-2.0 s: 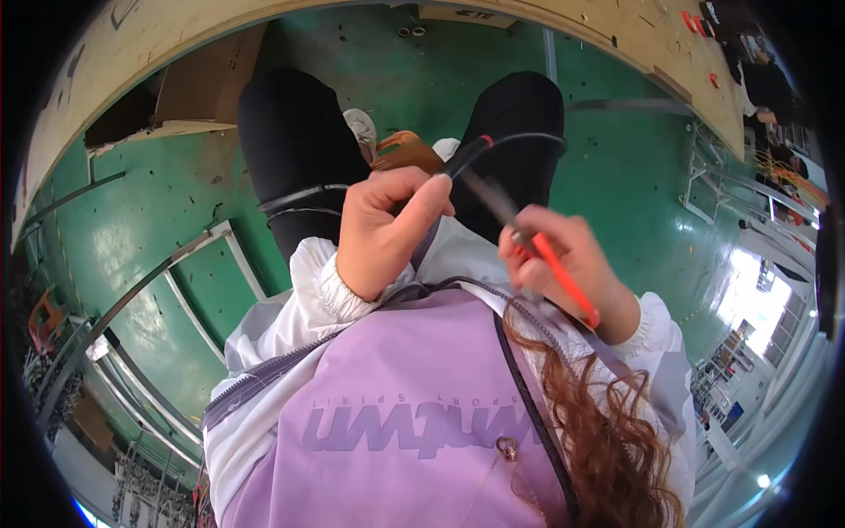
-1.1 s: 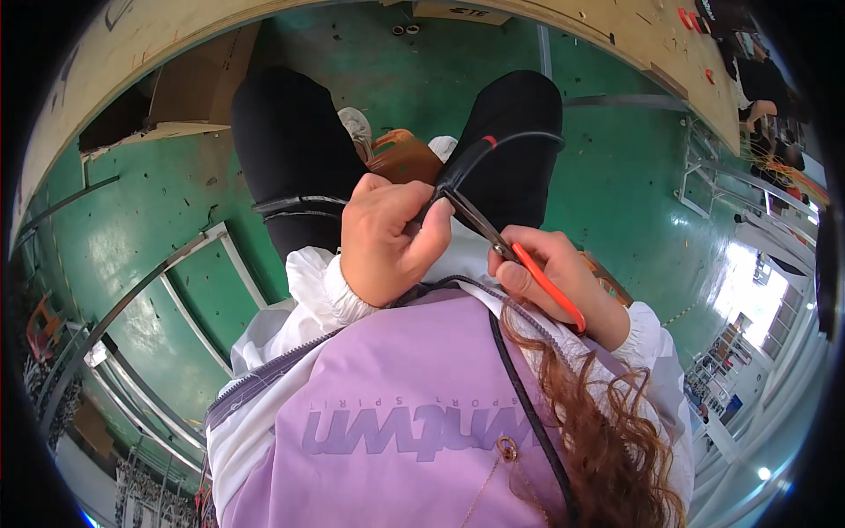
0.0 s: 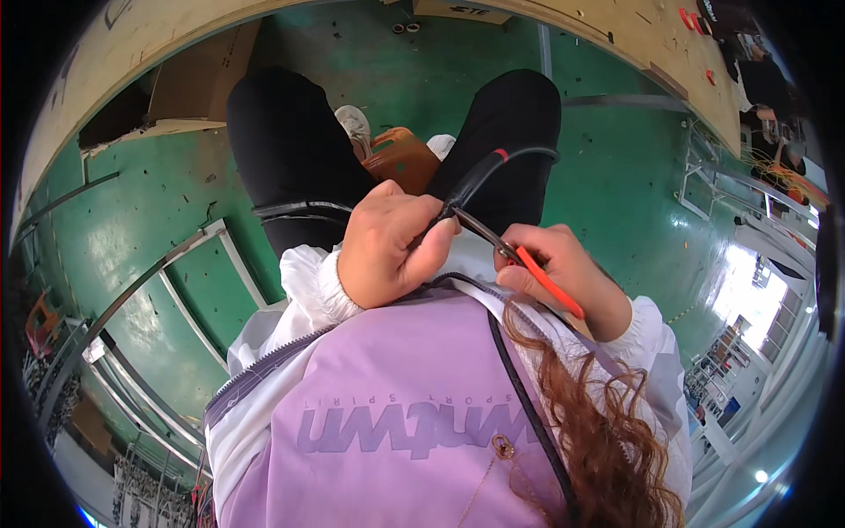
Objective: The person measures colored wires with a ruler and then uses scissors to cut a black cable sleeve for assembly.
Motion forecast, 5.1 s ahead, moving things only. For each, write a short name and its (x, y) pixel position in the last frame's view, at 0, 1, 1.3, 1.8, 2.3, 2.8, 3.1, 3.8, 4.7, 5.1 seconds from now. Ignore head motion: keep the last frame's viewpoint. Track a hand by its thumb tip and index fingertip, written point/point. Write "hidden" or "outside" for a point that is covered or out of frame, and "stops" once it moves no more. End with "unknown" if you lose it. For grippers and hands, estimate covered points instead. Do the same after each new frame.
red-handled scissors: (520, 256) (520, 266) (513, 271) (552, 221) (531, 279) (514, 265) (536, 274) (542, 277) (506, 181) (521, 165)
black sleeved cable with red band: (456, 201) (453, 199) (450, 199) (461, 213) (466, 212) (470, 217) (474, 216) (477, 221) (462, 220) (470, 210)
left hand: (444, 229)/(444, 225) (443, 226)/(458, 224) (446, 223)/(456, 219) (457, 239)/(457, 248) (456, 237)/(462, 232) (468, 261)/(454, 268) (465, 244)/(466, 243) (463, 247)/(454, 239) (461, 240)/(458, 255) (462, 244)/(462, 255)
right hand: (497, 277)/(509, 270) (495, 286)/(505, 285) (486, 290)/(494, 291) (526, 241)/(527, 254) (509, 297)/(521, 299) (486, 283)/(490, 275) (511, 289)/(524, 289) (518, 293)/(537, 297) (461, 198)/(488, 187) (485, 173)/(494, 180)

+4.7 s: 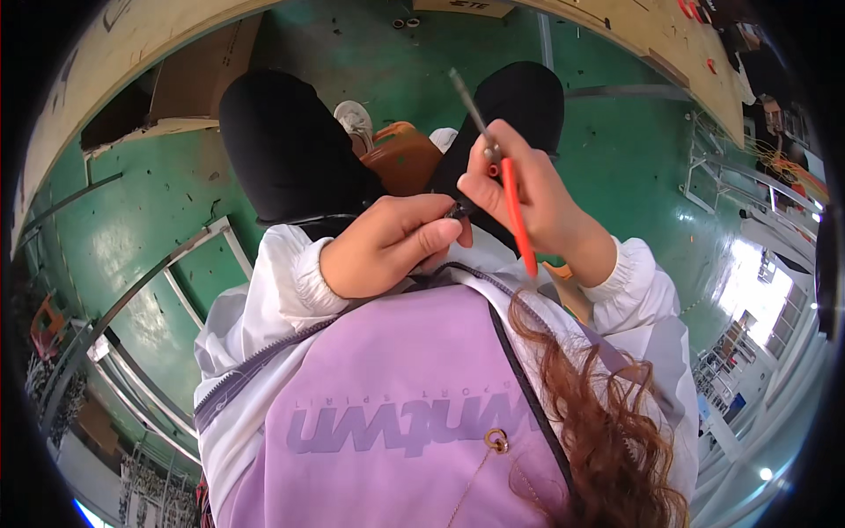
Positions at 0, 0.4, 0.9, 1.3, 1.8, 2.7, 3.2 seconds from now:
red-handled scissors: (502, 169) (514, 151) (535, 269) (519, 266) (504, 211) (551, 113) (524, 237)
black sleeved cable with red band: (458, 210) (464, 198) (442, 202) (442, 210) (465, 221) (449, 124) (482, 123)
left hand: (457, 230)/(456, 245) (457, 232)/(458, 244) (447, 233)/(442, 223) (432, 235)/(422, 228) (452, 251)/(434, 251) (412, 127)/(444, 145) (453, 118)/(480, 143)
right hand: (457, 187)/(484, 176) (478, 160)/(489, 167) (522, 300)/(520, 273) (514, 285)/(525, 291) (483, 222)/(486, 247) (527, 94)/(535, 90) (496, 239)/(488, 219)

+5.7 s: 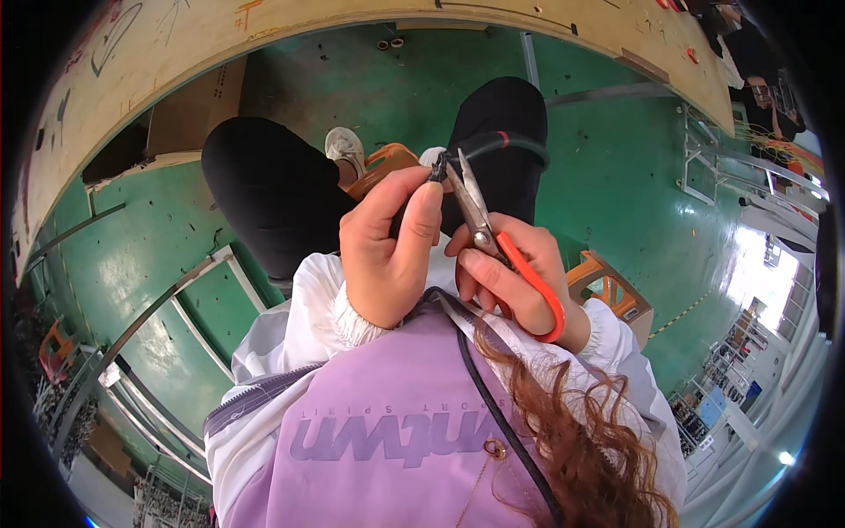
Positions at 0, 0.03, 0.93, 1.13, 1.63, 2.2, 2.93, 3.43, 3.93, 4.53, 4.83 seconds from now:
red-handled scissors: (496, 247) (497, 246) (629, 153) (497, 186) (490, 187) (567, 146) (475, 257) (473, 261) (476, 266) (590, 182) (612, 52)
black sleeved cable with red band: (444, 162) (444, 161) (437, 184) (436, 187) (449, 237) (434, 155) (408, 168) (409, 170) (413, 176) (425, 176) (422, 185)
left hand: (435, 194)/(442, 184) (435, 192)/(442, 183) (415, 190)/(429, 202) (407, 188)/(421, 194) (443, 267)/(412, 275) (388, 150)/(443, 201) (384, 171)/(417, 191) (385, 176)/(419, 197) (396, 190)/(421, 210) (393, 180)/(432, 203) (406, 202)/(405, 205)
right hand: (473, 257)/(458, 255) (472, 256)/(457, 253) (631, 125)/(592, 142) (456, 201)/(475, 174) (463, 203)/(466, 204) (527, 156)/(524, 136) (457, 270)/(437, 252) (456, 274)/(437, 254) (456, 282)/(435, 271) (561, 169)/(543, 171) (610, 76)/(628, 41)

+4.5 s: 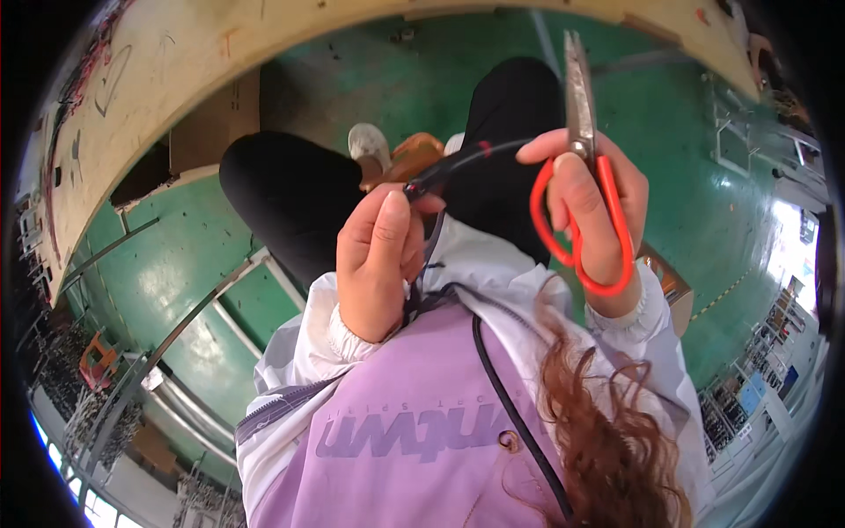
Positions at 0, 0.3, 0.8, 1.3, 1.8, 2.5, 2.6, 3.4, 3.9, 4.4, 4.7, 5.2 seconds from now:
red-handled scissors: (584, 172) (600, 28) outside (521, 226) (522, 232) (528, 228) (532, 233) (527, 295) (519, 300) (608, 187) (546, 258) (540, 280)
black sleeved cable with red band: (422, 182) (426, 189) (425, 197) (429, 212) (421, 203) (425, 232) (429, 238) (447, 292) (448, 274) (475, 293) (452, 258) (454, 283)
left hand: (391, 190)/(434, 206) (411, 208)/(413, 209) (404, 220)/(420, 197) (412, 248)/(426, 196) (406, 241)/(417, 200) (407, 264)/(397, 213) (410, 263)/(405, 216) (452, 304)/(467, 288) (448, 284)/(466, 273) (484, 303)/(498, 287) (449, 270)/(468, 248) (457, 294)/(473, 271)
right hand: (549, 161)/(535, 165) (602, 53)/(614, 12) outside (542, 233)/(524, 221) (547, 241)/(537, 224) (546, 217)/(540, 206) (546, 222)/(536, 211) (515, 314)/(549, 329) (504, 313)/(515, 322) (595, 154)/(585, 149) (534, 280)/(524, 284) (528, 307)/(533, 312)

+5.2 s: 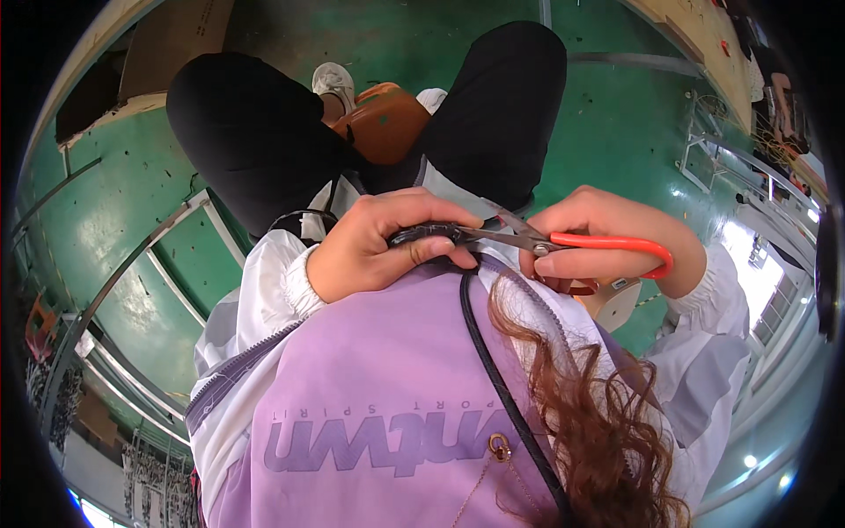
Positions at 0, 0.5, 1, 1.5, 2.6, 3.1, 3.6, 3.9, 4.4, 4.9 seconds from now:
red-handled scissors: (554, 244) (547, 253) (520, 272) (528, 248) outside stops
black sleeved cable with red band: (446, 232) (449, 249) (443, 240) (462, 257) (440, 222) (419, 219) (458, 207) (454, 208) (448, 241) (437, 156)
left hand: (449, 246)/(470, 221) (453, 268)/(477, 245) (450, 257)/(468, 251) (473, 284)/(500, 234) (434, 224)/(405, 228) (426, 210)/(401, 224) (433, 200)/(426, 209) (439, 199)/(433, 203) (442, 229)/(409, 247) (394, 167)/(389, 191)
right hand: (539, 273)/(537, 280) (529, 275)/(519, 277) (502, 290)/(500, 284) (489, 267)/(492, 253) outside (442, 236)/(450, 226) (481, 219)/(504, 186) (478, 215)/(503, 188) (468, 256)/(491, 221) (468, 165)/(498, 157)

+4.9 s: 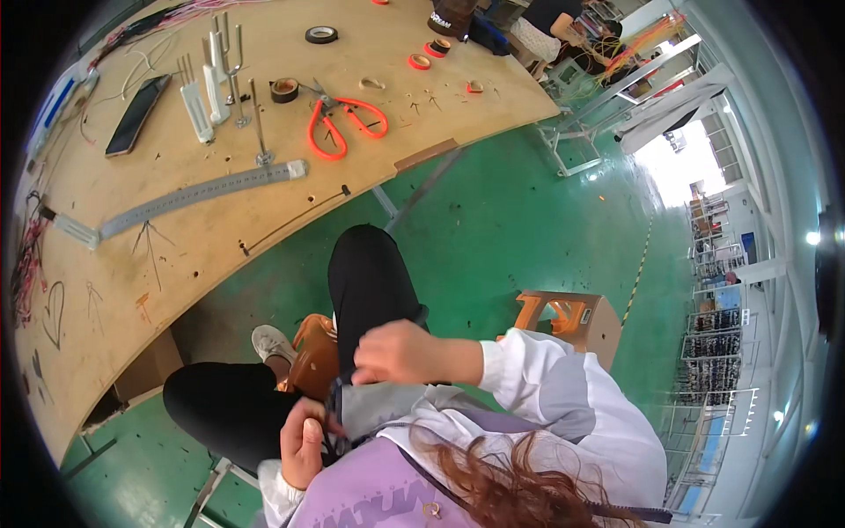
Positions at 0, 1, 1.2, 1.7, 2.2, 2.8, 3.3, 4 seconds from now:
black sleeved cable with red band: (337, 393) (332, 354) (332, 339) (324, 352) (352, 306) (370, 310) (381, 312) (392, 314)
left hand: (315, 418)/(327, 427) (294, 362)/(307, 381) (319, 362)/(311, 358) (313, 363)/(323, 362) (374, 303)/(352, 310) (364, 254)/(364, 278) (377, 253)/(379, 279) (378, 267)/(393, 282)
right hand: (359, 384)/(373, 365) (320, 370)/(318, 368) (322, 347)/(328, 367) (323, 358)/(311, 356) (332, 353)/(338, 363) (384, 350)/(397, 351) (383, 328)/(405, 333) (394, 348)/(416, 347)

